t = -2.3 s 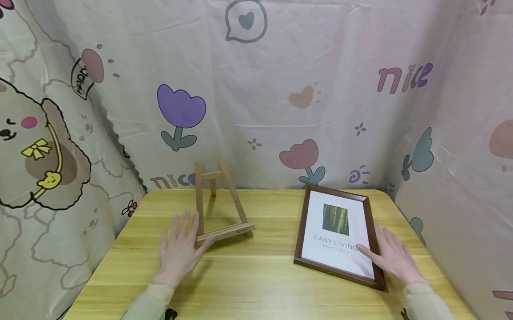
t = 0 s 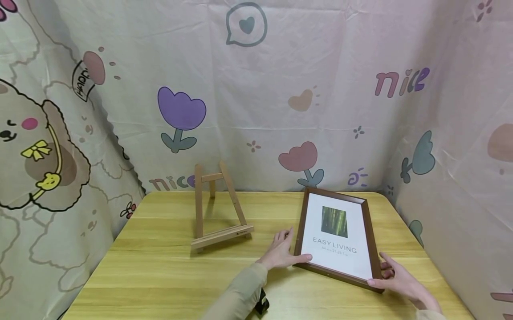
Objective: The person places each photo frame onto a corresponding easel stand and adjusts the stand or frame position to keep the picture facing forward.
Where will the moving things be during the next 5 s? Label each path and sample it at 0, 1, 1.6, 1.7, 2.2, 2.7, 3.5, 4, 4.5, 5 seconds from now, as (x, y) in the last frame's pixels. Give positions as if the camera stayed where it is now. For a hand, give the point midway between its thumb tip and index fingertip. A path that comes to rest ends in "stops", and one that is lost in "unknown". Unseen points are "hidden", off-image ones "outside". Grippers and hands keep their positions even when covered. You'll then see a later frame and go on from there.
brown wooden photo frame: (337, 237) (336, 236) (337, 237) (336, 237) (337, 233) (337, 231) (336, 229) (336, 227) (336, 224) (336, 222)

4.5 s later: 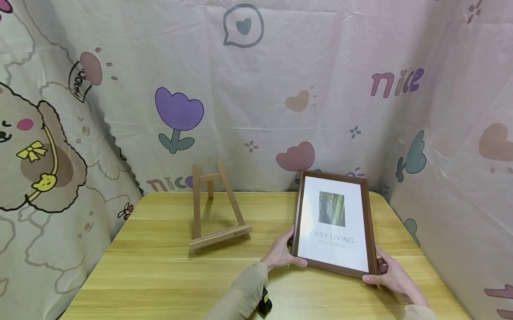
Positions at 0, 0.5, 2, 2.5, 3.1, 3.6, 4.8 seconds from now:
brown wooden photo frame: (333, 223) (333, 221) (328, 208) (324, 202) (318, 197) (308, 194) (280, 185)
left hand: (296, 247) (296, 246) (291, 237) (287, 234) (281, 231) (272, 229) (247, 224)
right hand: (368, 263) (367, 262) (361, 250) (356, 244) (349, 236) (338, 229) (313, 218)

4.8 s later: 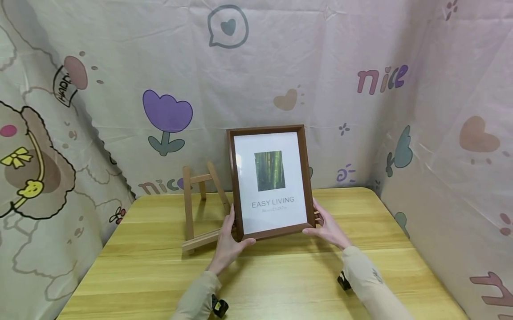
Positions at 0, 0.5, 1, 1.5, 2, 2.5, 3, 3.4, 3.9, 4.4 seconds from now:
brown wooden photo frame: (271, 183) (256, 180) (244, 180) (231, 180) (218, 180) (209, 181) (203, 182) (202, 183) stops
left hand: (238, 224) (224, 222) (211, 223) (198, 224) (186, 224) (176, 225) (172, 226) (171, 228) stops
right hand: (304, 215) (289, 210) (278, 209) (266, 208) (254, 208) (245, 208) (241, 208) stops

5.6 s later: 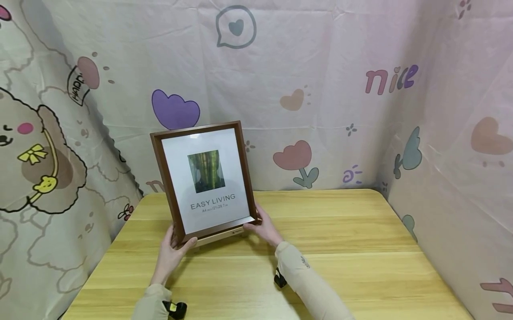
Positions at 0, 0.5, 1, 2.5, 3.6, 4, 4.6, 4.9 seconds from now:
brown wooden photo frame: (205, 183) (205, 183) (206, 184) (212, 183) (220, 181) (222, 180) (227, 180) (229, 179)
small light wooden easel: (219, 236) (219, 236) (220, 236) (223, 235) (227, 234) (230, 234) (234, 233) (236, 233)
left hand: (180, 229) (179, 230) (175, 231) (183, 228) (189, 226) (191, 226) (195, 225) (198, 224)
right hand: (242, 213) (242, 213) (242, 213) (247, 213) (252, 214) (256, 213) (260, 214) (261, 214)

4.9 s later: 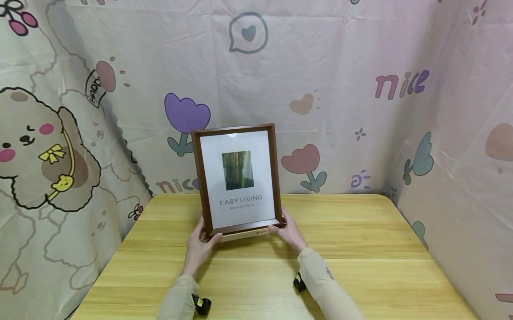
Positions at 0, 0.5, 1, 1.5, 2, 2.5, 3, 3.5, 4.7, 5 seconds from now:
brown wooden photo frame: (238, 181) (242, 180) (247, 180) (251, 180) (255, 179) (259, 179) (263, 178) (266, 178) stops
small light wooden easel: (244, 235) (248, 234) (251, 234) (255, 234) (258, 234) (261, 233) (264, 233) (266, 233) stops
left hand: (206, 225) (210, 223) (214, 223) (217, 221) (221, 221) (224, 219) (227, 218) (230, 218) stops
right hand: (269, 217) (273, 217) (276, 218) (279, 218) (283, 218) (286, 218) (289, 219) (292, 218) stops

